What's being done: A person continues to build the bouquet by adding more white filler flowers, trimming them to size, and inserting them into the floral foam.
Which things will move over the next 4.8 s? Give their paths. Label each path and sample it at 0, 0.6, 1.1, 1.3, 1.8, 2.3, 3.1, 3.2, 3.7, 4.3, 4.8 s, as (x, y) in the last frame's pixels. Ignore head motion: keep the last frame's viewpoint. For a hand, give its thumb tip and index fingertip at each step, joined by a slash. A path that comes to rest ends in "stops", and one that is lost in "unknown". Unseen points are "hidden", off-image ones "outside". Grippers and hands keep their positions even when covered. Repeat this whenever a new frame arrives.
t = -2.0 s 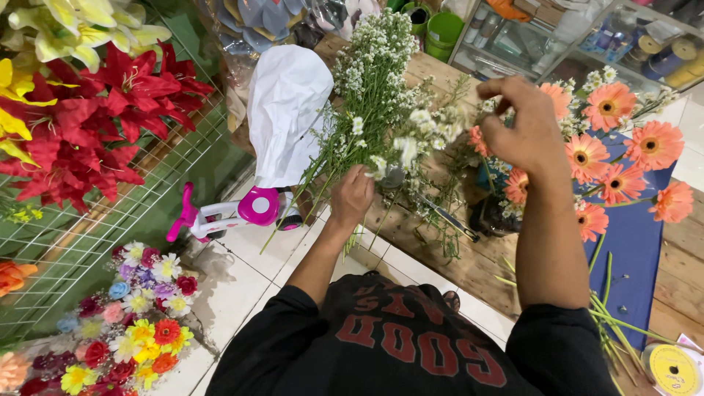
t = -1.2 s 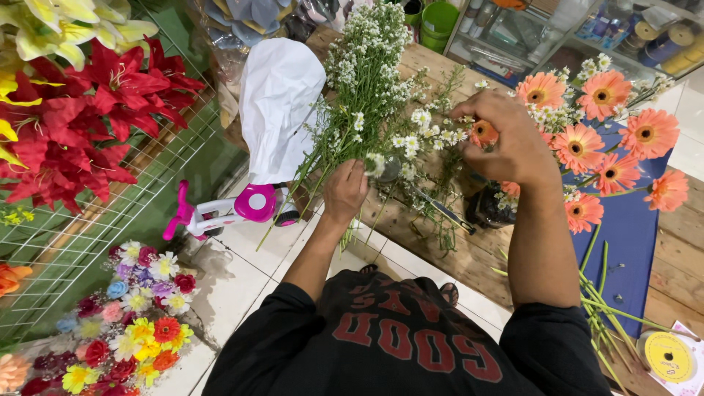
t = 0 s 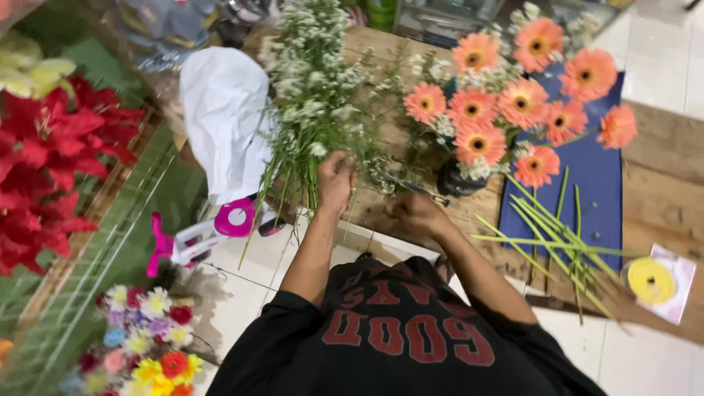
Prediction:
white filler flower sprig: (336, 110) outside (627, 96) (598, 94) (602, 92) (602, 101) (610, 95) (610, 95) hidden hidden hidden
small dark knife: (418, 190) (418, 190) (418, 190) (418, 190) (418, 190) (418, 190) (418, 190) (418, 190) (390, 161) (351, 119) (372, 103)
left hand: (353, 161)/(358, 161) (444, 194)/(450, 186) (463, 193)/(448, 175) (460, 189)/(444, 175) (460, 189)/(440, 177) (461, 190)/(440, 177) (430, 190)/(422, 173) (396, 179)/(391, 170) (335, 182)/(324, 178) (335, 162)/(334, 153) (294, 118)/(301, 125)
right hand: (388, 207)/(388, 207) (635, 165)/(635, 166) (509, 153)/(514, 148) (495, 154)/(502, 146) (497, 156)/(503, 147) (500, 158)/(505, 148) (508, 187)/(512, 182) (483, 219)/(484, 224) (410, 196)/(415, 189) (341, 118)/(345, 115) (367, 102)/(373, 80)

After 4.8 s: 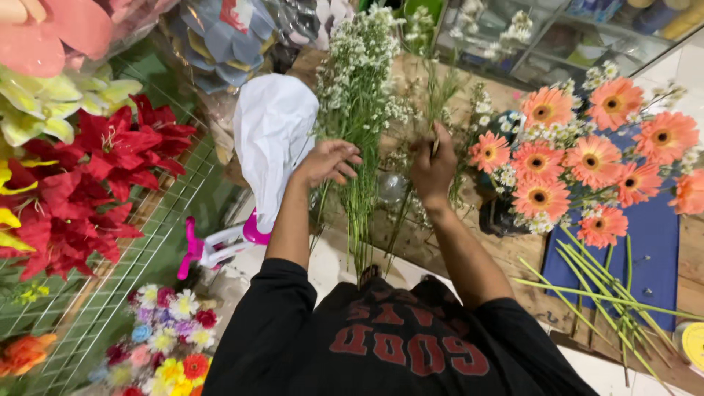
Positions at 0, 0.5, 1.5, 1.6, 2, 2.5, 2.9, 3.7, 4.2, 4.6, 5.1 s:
white filler flower sprig: hidden hidden (318, 154) (317, 150) (349, 160) (353, 166) (360, 178) (339, 165) (329, 161) (326, 159) (346, 139)
small dark knife: (436, 143) (416, 143) (379, 144) (387, 132) (405, 138) (432, 151) (405, 136) (374, 169) (363, 161) (351, 178) hidden
long branching green filler stem: (433, 101) (439, 117) (445, 121) stops
left hand: (350, 147)/(354, 153) (329, 187)/(318, 178) (316, 167)/(319, 173) (305, 160)/(310, 166) (350, 158)/(338, 153) (361, 184)/(349, 171) (366, 192)/(354, 181) (348, 177)/(336, 171) (340, 178)/(324, 172) (339, 176)/(325, 169) (372, 175)/(371, 170)
right hand: (429, 140)/(438, 119) (425, 136)/(427, 131) (356, 141)/(361, 158) (367, 136)/(375, 151) (379, 137)/(388, 151) (427, 143)/(426, 145) (392, 129)/(404, 129) (364, 166)/(367, 148) (362, 160)/(370, 146) (357, 181)/(372, 172) (387, 249)/(394, 233)

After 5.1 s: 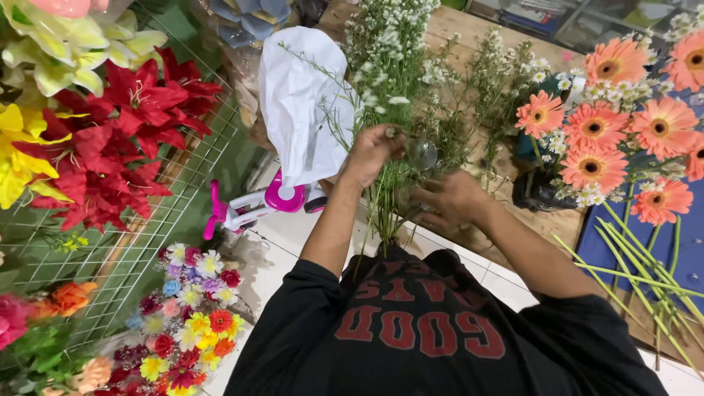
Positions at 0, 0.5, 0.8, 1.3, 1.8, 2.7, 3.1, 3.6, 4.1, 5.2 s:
white filler flower sprig: (381, 97) (402, 132) (380, 128) (447, 168) (533, 179) outside outside (677, 182) outside (694, 179)
small dark knife: hidden hidden hidden hidden hidden (636, 252) (549, 250) (530, 231) (529, 229) (504, 225)
left hand: (407, 137)/(406, 132) (421, 164)/(419, 168) (391, 142)/(391, 142) (436, 165)/(444, 175) (490, 206)/(480, 202) (640, 278)/(637, 289) (555, 263)/(559, 259) (539, 245)/(544, 239) (536, 245)/(542, 240) (514, 238)/(517, 234)
right hand: (418, 216)/(426, 201) (424, 164)/(429, 160) (453, 178)/(463, 166) (465, 169)/(451, 176) (482, 221)/(492, 201) outside (631, 205)/(623, 205) (588, 194)/(575, 196) (592, 191)/(587, 195) (580, 199)/(574, 203)

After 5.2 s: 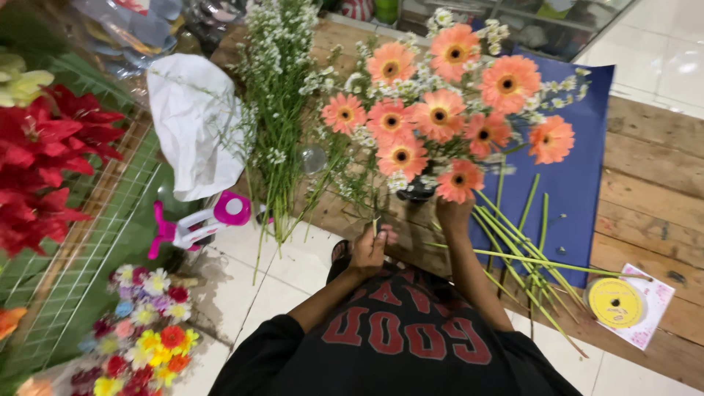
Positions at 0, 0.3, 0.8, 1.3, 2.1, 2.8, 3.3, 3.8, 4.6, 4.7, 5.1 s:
white filler flower sprig: hidden hidden hidden (333, 10) (322, 16) (241, 27) (307, 61) (258, 61) (203, 91) (227, 114) (249, 140)
small dark knife: (375, 220) (375, 217) (360, 173) (327, 133) (328, 130) (356, 147) (347, 163) (327, 170) hidden hidden hidden
long branching green filler stem: (363, 86) (363, 86) (363, 86) (331, 73) (328, 68) (351, 91) (339, 109) (311, 100) (309, 94) (298, 84) (298, 84)
left hand: (381, 231)/(390, 227) (374, 232)/(376, 225) (298, 171)/(273, 155) (248, 168)/(230, 146) (299, 113)/(292, 124) (268, 105)/(269, 109) (310, 104)/(310, 118) (291, 108)/(293, 116) (187, 151)/(193, 155) (207, 172)/(212, 174) (233, 198)/(237, 195)
right hand: (448, 189)/(445, 194) (405, 227)/(403, 219) (351, 172)/(366, 167) (320, 129)/(321, 138) (313, 121)/(312, 121) (354, 148)/(359, 146) (344, 154)/(346, 155) (319, 161)/(321, 169) (330, 148)/(326, 142) (307, 136)/(295, 124) (271, 134)/(259, 120)

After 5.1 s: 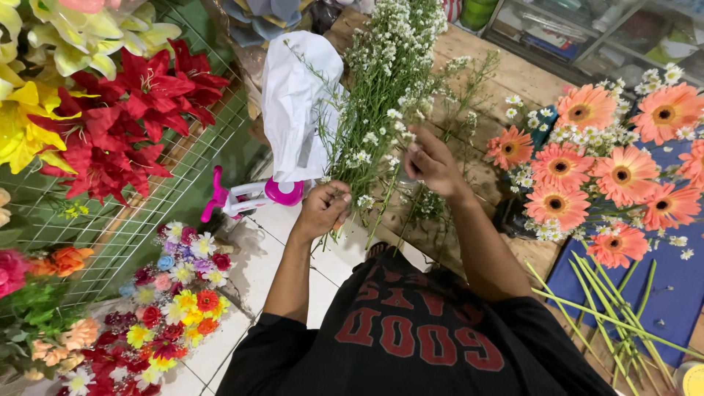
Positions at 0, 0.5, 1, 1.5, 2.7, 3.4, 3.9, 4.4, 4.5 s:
white filler flower sprig: (380, 143) (386, 146) (378, 146) (406, 151) (396, 154) (396, 151) (399, 161) (396, 166) (396, 166)
small dark knife: hidden hidden hidden (452, 159) hidden hidden (457, 138) stops
left hand: (349, 198)/(353, 196) (350, 195)/(355, 196) (350, 197)/(351, 198) (370, 198)/(373, 198) (359, 200)/(362, 206) (358, 203)/(361, 210) stops
right hand: (415, 145)/(402, 127) (421, 141)/(422, 159) (437, 155)/(433, 163) (431, 144)/(432, 147) (436, 147)/(426, 142) (438, 142)/(433, 132) (432, 146)/(423, 130) (427, 152)/(426, 143) (428, 150)/(427, 139)

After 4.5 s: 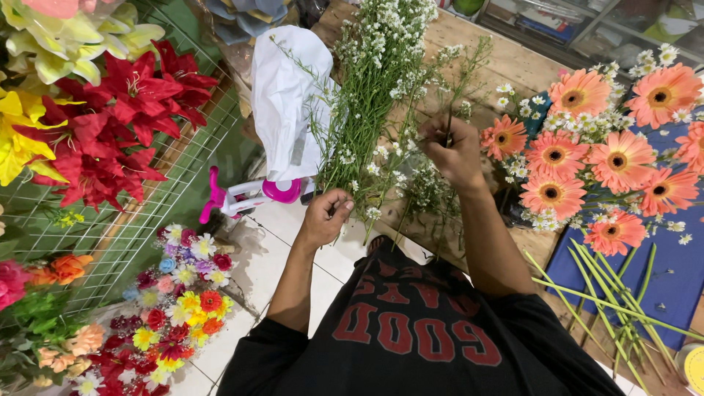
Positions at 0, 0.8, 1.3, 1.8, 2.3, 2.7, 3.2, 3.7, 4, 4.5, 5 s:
white filler flower sprig: (388, 160) (385, 160) (377, 143) (416, 129) (422, 140) (417, 144) (409, 127) (409, 128) (408, 129) (397, 116) (423, 114)
small dark knife: (449, 130) (424, 152) (455, 135) (476, 184) (499, 144) (485, 127) (449, 173) (449, 163) (446, 158) (448, 169) hidden
left hand: (351, 201)/(352, 208) (346, 204)/(346, 208) (347, 192)/(351, 194) (397, 170)/(397, 177) (390, 180)/(389, 189) (386, 185)/(389, 189) (381, 180)/(386, 182) (382, 183)/(387, 183) (382, 183)/(387, 184) (375, 174)/(381, 175) (390, 177)/(396, 176)
right hand: (420, 141)/(419, 130) (405, 155)/(404, 146) (434, 126)/(432, 132) (444, 157)/(445, 152) (489, 127)/(464, 124) (453, 118)/(447, 127) (421, 156)/(429, 151) (427, 143)/(426, 144) (421, 141)/(426, 145) (428, 148)/(425, 151) (409, 163)/(407, 165)

